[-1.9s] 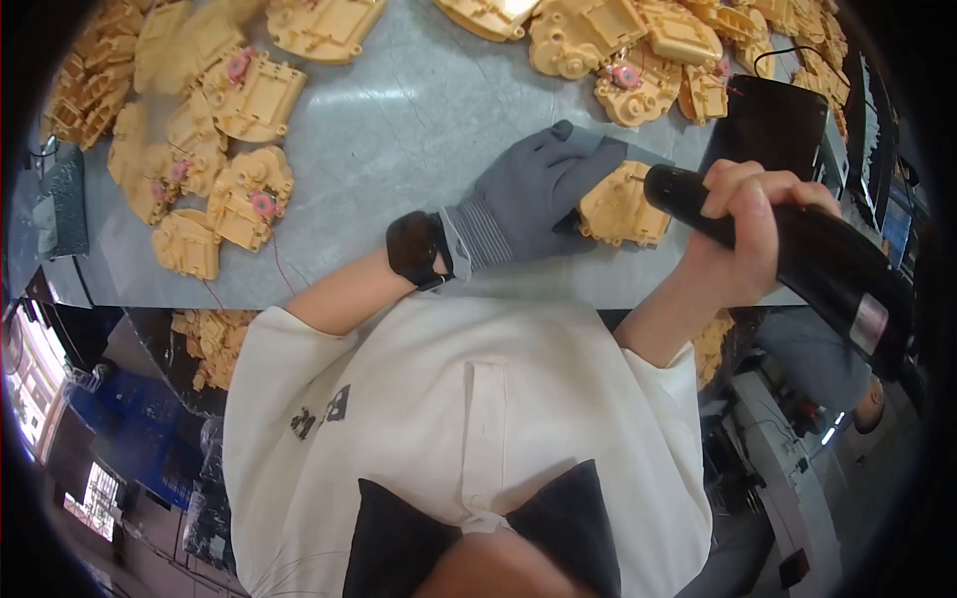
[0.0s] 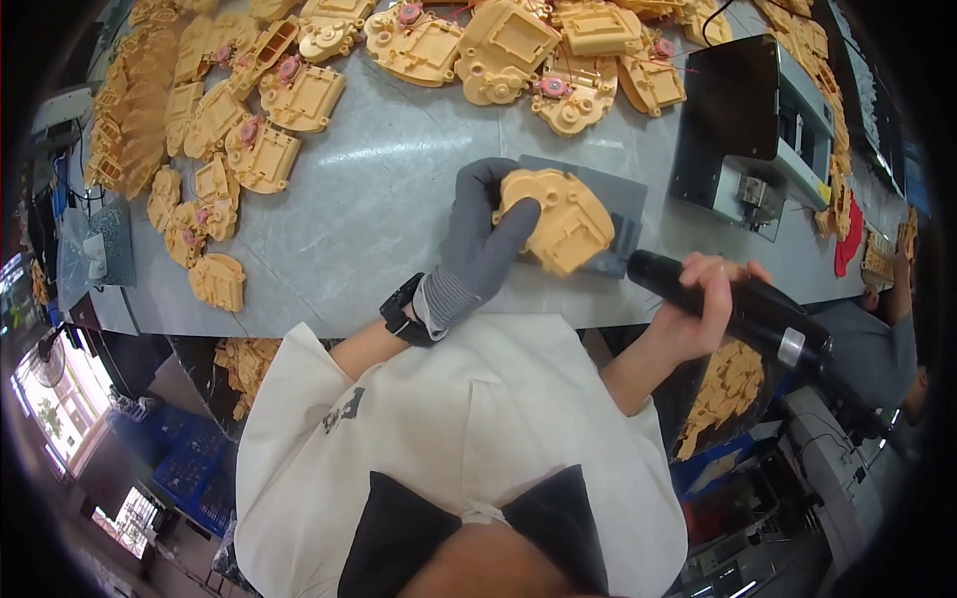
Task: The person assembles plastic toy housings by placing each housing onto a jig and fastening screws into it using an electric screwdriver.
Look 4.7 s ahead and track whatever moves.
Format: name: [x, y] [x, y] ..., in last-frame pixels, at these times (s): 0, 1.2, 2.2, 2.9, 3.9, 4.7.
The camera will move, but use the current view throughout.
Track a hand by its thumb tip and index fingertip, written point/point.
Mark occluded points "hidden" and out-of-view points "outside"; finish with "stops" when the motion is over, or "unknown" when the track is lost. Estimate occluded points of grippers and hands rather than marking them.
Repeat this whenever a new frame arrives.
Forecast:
black electric screwdriver: [733, 302] [735, 299] [853, 279] [857, 285] [826, 294] [734, 309]
yellow plastic toy housing: [556, 218] [587, 230] [582, 208] stops
left hand: [542, 218]/[513, 162] [559, 266]/[604, 200] [557, 257]/[577, 177] [552, 255]/[566, 177] [549, 253]/[563, 176] [553, 264]/[564, 177]
right hand: [720, 278]/[756, 259] [718, 273]/[756, 251] [849, 244]/[875, 242] [854, 252]/[876, 249] [822, 266]/[852, 251] [700, 286]/[774, 258]

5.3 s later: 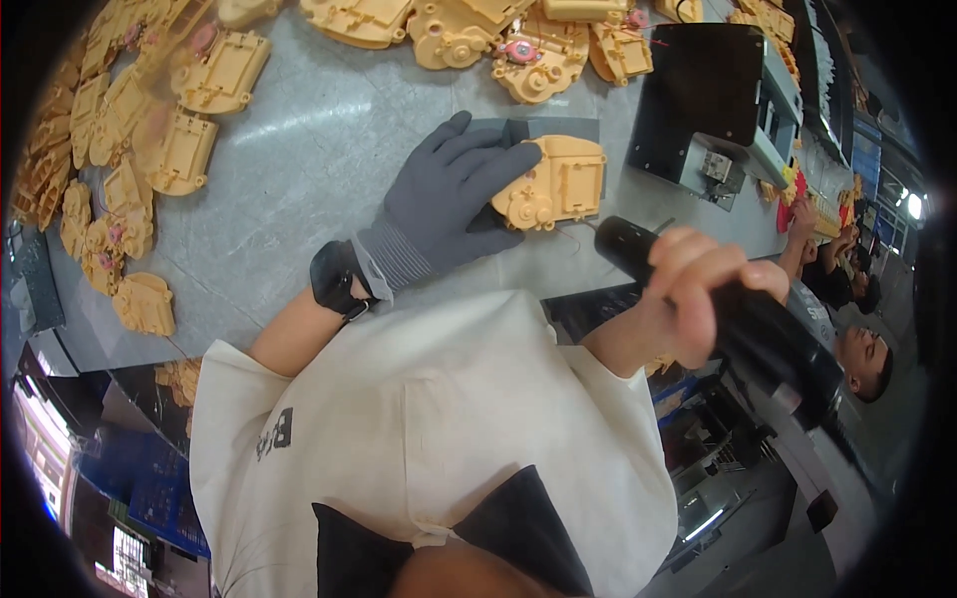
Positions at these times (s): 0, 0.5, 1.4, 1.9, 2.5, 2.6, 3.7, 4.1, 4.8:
black electric screwdriver: [727, 308] [805, 266] [688, 323] [664, 341] [821, 346] [835, 310] [803, 303] [788, 302] [782, 317]
right hand: [707, 305]/[771, 279] [795, 233]/[821, 233] [661, 316]/[744, 284] [599, 319]/[682, 306] [820, 315]/[854, 305] [831, 277]/[860, 271] [802, 272]/[826, 277] [792, 268]/[812, 274] [783, 292]/[804, 297]

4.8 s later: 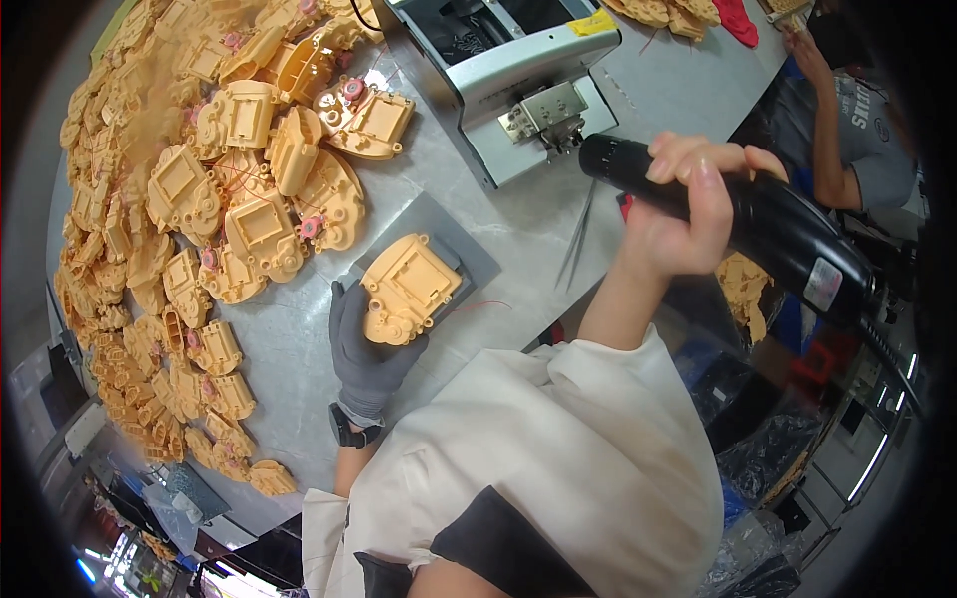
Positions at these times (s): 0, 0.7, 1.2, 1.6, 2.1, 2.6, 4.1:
black electric screwdriver: [740, 205] [734, 189] [732, 196] [735, 185] [735, 203] [751, 207] [722, 217]
right hand: [709, 171]/[755, 139] [698, 151]/[745, 122] [700, 160]/[747, 129] [712, 148]/[756, 118] [718, 169]/[757, 138] [726, 169]/[771, 128] [727, 194]/[762, 161]

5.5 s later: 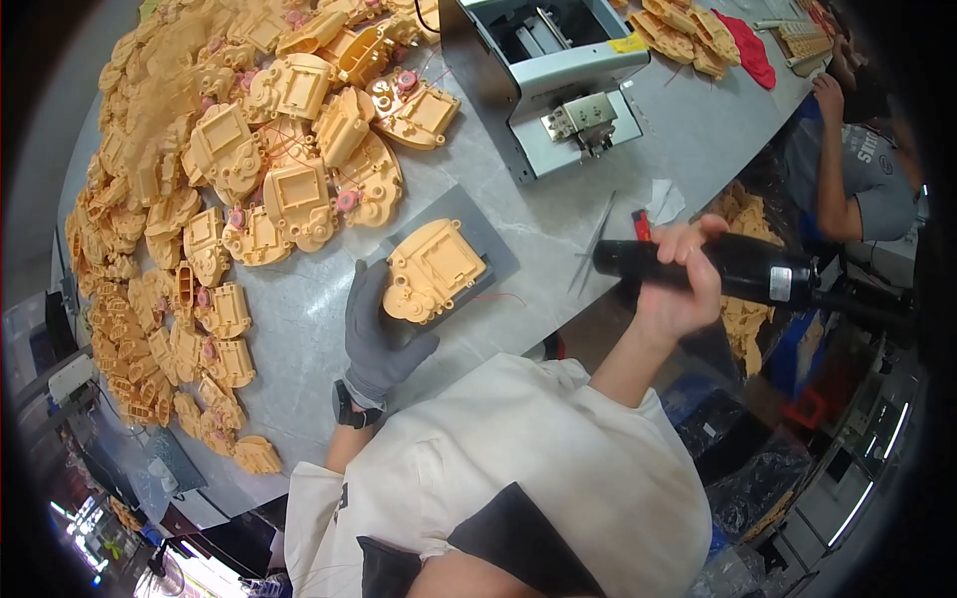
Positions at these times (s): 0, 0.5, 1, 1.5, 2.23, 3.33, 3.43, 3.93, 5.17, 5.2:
black electric screwdriver: [707, 268] [689, 267] [654, 274] [666, 283] [707, 264] [692, 355] [663, 290] [672, 287] [665, 278] [665, 279]
left hand: [428, 325]/[384, 267] [393, 323]/[374, 263] [409, 312]/[383, 264] [411, 311]/[382, 264] [410, 313]/[382, 265] [755, 276]/[769, 239] [802, 272]/[812, 241] [780, 430]/[781, 422] [774, 406]/[773, 390] [773, 405]/[773, 388]
right hand: [699, 261]/[710, 214] [645, 280]/[655, 240] [606, 284]/[608, 243] [624, 304]/[633, 254] [673, 289]/[713, 239] [616, 314]/[657, 264] [628, 318]/[671, 268] [618, 321]/[673, 271] [614, 289]/[672, 256] [613, 289]/[672, 256]

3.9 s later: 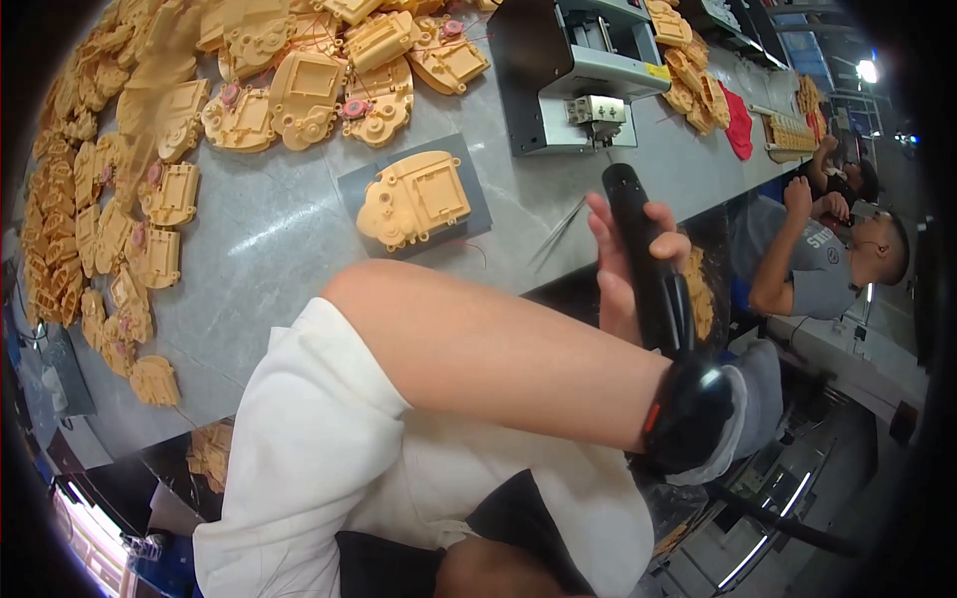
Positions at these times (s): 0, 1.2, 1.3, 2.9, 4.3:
black electric screwdriver: [652, 262] [638, 261] [637, 262] hidden [691, 216]
left hand: [715, 427]/[715, 421] [711, 402]/[712, 388] [711, 401]/[711, 387] [783, 371]/[775, 347] [195, 193]/[197, 154]
right hand: [596, 283]/[654, 249] [587, 262]/[648, 243] [586, 262]/[648, 242] [647, 240]/[649, 220] [722, 238]/[736, 205]

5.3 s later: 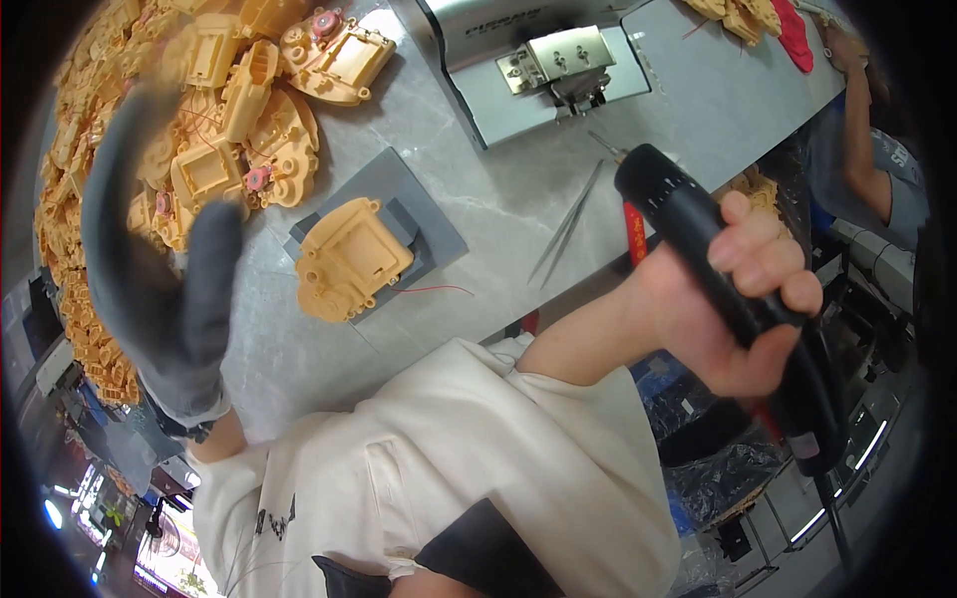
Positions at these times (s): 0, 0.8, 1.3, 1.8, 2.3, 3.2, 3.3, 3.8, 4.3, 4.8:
black electric screwdriver: [740, 292] [779, 220] [785, 143] [779, 110] [818, 160] [779, 203] [775, 193] [800, 277] [791, 224] [786, 78]
black and silver screw feeder machine: [526, 33] outside outside outside outside outside outside outside [509, 6] [509, 6]
right hand: [782, 358]/[800, 292] [823, 339]/[836, 249] [832, 324]/[852, 176] [862, 285]/[869, 150] [882, 368]/[899, 211] [808, 390]/[845, 265] [815, 384]/[849, 262] [841, 404]/[868, 330] [841, 261]/[881, 177] [692, 29]/outside

